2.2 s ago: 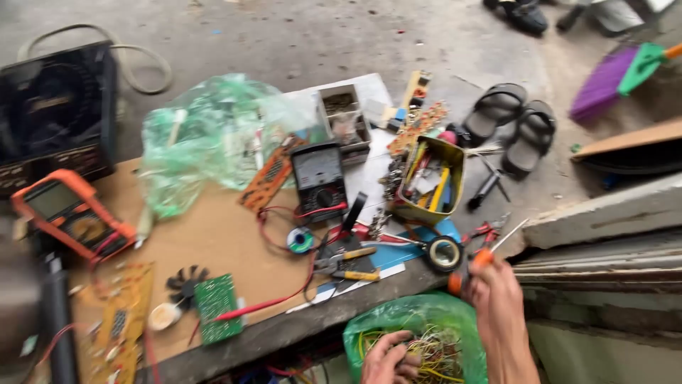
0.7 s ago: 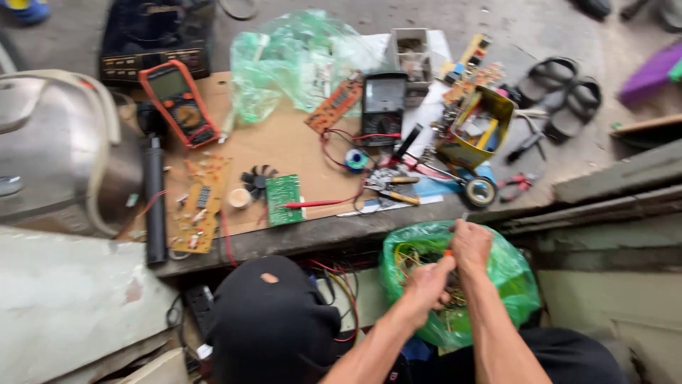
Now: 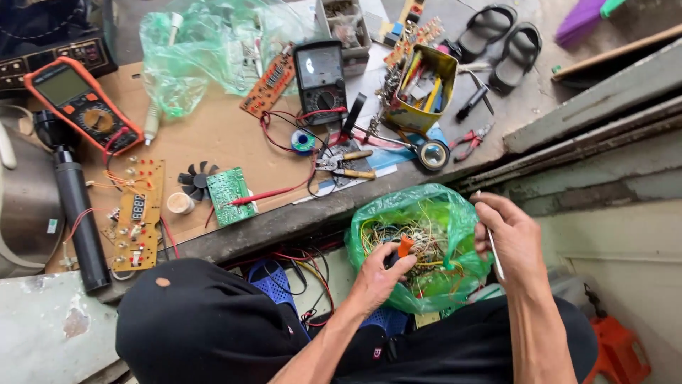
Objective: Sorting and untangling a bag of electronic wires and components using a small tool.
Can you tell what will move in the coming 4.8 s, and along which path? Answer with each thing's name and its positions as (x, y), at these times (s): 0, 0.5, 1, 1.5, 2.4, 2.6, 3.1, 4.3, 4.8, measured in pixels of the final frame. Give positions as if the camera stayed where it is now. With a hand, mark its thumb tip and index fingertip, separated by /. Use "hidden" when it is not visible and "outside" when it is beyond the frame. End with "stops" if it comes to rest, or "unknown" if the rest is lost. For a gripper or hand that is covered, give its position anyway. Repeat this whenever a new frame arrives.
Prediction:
orange-handled metal file: (409, 244) (445, 269) (438, 270) (437, 270) (455, 312) (436, 330) (435, 348) (430, 334) (427, 342)
left hand: (416, 260)/(411, 250) (422, 290)/(419, 274) (419, 290)/(417, 274) (418, 289)/(419, 274) (391, 281)/(389, 258) (388, 284)/(396, 270) (375, 276)/(384, 267) (381, 271)/(390, 266) (385, 273)/(393, 267)
right hand: (481, 205)/(478, 195) (447, 261)/(437, 265) (441, 262)/(437, 263) (481, 247)/(462, 256) (455, 312)/(446, 308) (437, 364)/(437, 337) (441, 371)/(437, 348) (436, 358)/(433, 336) (432, 363)/(423, 337)

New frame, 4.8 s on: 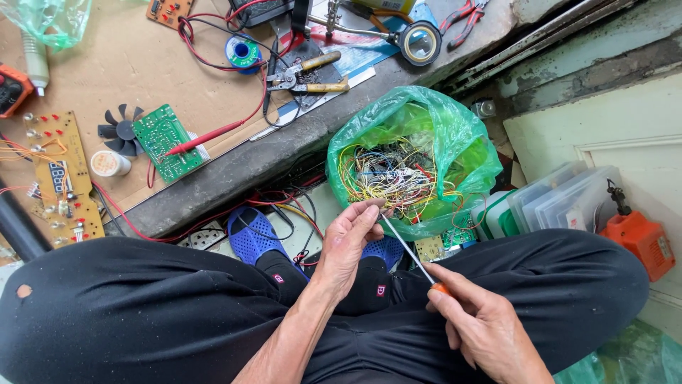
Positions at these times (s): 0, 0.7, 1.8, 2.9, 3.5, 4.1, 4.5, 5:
orange-handled metal file: (429, 278) (435, 266) (435, 249) (428, 275) (422, 270) (421, 265) (404, 263) (411, 264)
small black electronic component: hidden hidden hidden (375, 218) (371, 212) (372, 207) stops
left hand: (374, 212)/(383, 202) (367, 206)/(376, 197) (390, 224)/(399, 216) (380, 229)/(385, 200) (380, 222)/(385, 197) (377, 220)/(375, 185) (374, 216)/(373, 184) (376, 215)/(376, 181)
right hand: (435, 301)/(425, 273) (443, 286)/(436, 258) (436, 274)/(436, 242) (435, 298)/(431, 272) (426, 295)/(425, 266) (424, 291)/(423, 262) (406, 292)/(409, 261) (411, 287)/(413, 257)

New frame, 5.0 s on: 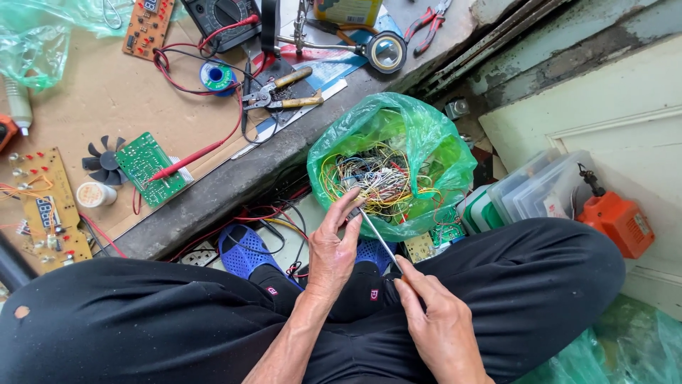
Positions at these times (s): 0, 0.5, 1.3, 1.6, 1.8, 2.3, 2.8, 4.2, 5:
orange-handled metal file: (399, 267) (405, 263) (400, 268) (399, 268) (408, 268) (398, 270) (388, 266) (406, 251) (401, 187)
small black electronic component: (353, 212) (350, 211) (350, 213) (349, 212) (353, 215) (351, 214) (349, 212) (354, 210) (368, 210)
left hand: (360, 222)/(357, 189) (357, 218)/(346, 184) (357, 221)/(352, 187) (355, 222)/(351, 186) (358, 226)/(354, 187) (358, 224)/(353, 189) (354, 222)/(350, 187) (357, 218)/(351, 190) (360, 210)/(363, 204)
right hand: (400, 290)/(400, 260) (405, 287)/(406, 259) (400, 290)/(399, 261) (399, 290)/(399, 262) (411, 285)/(403, 261) (398, 289)/(397, 260) (389, 288)/(390, 260) (417, 273)/(405, 243) (384, 203)/(387, 198)

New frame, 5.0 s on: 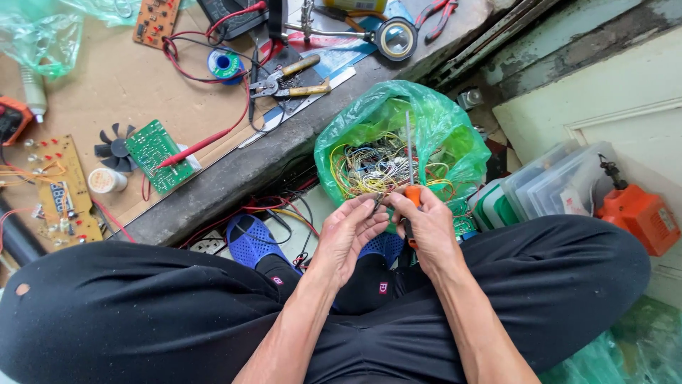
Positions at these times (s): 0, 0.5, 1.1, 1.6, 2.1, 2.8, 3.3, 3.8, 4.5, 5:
orange-handled metal file: (411, 179) (415, 177) (419, 174) (424, 176) (425, 181) (417, 180) (415, 179) (415, 179) (411, 178) (408, 182)
small black electronic component: (377, 203) (379, 209) (382, 211) (382, 209) (376, 202) (369, 199) (368, 199) (367, 199) (365, 200) (360, 202)
left hand: (369, 202)/(372, 196) (373, 201)/(376, 208) (380, 199)/(381, 202) (377, 201)/(381, 201) (382, 212)/(370, 193) (372, 207)/(358, 198) (371, 207)/(357, 198) (371, 207)/(357, 198) (370, 209)/(354, 200) (364, 210)/(349, 200)
right hand: (393, 195)/(397, 191) (390, 195)/(398, 189) (391, 195)/(402, 189) (392, 195)/(406, 189) (393, 196)/(406, 192) (386, 193)/(398, 191) (385, 192)/(395, 191) (384, 191)/(395, 191) (380, 191)/(392, 189) (376, 194)/(389, 191)

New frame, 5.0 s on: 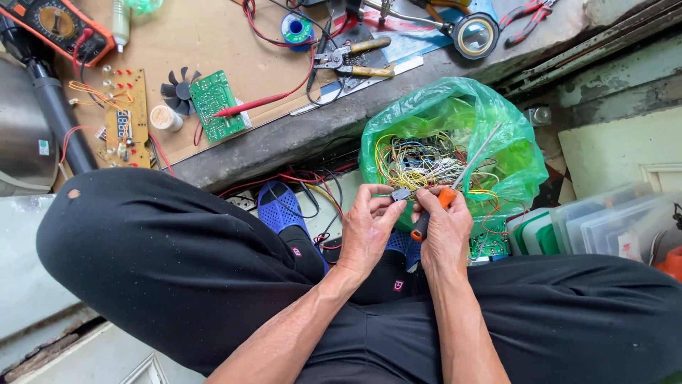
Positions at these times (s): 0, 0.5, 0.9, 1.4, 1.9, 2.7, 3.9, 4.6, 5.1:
orange-handled metal file: (455, 185) (453, 183) (453, 185) (451, 185) (431, 170) (400, 161) (401, 167) stops
small black electronic component: (401, 194) (399, 195) (404, 198) (406, 198) (350, 178) (362, 173) (365, 177) stops
left hand: (402, 204)/(389, 190) (402, 206)/(388, 194) (410, 208)/(394, 199) (412, 209)/(396, 200) (346, 183)/(342, 169) (354, 178)/(352, 165) (357, 182)/(355, 171) stops
right hand: (419, 190)/(432, 190) (417, 190)/(431, 191) (419, 191)/(429, 192) (419, 190)/(429, 191) (404, 177)/(406, 169) (379, 178)/(380, 170) (381, 183)/(381, 175) stops

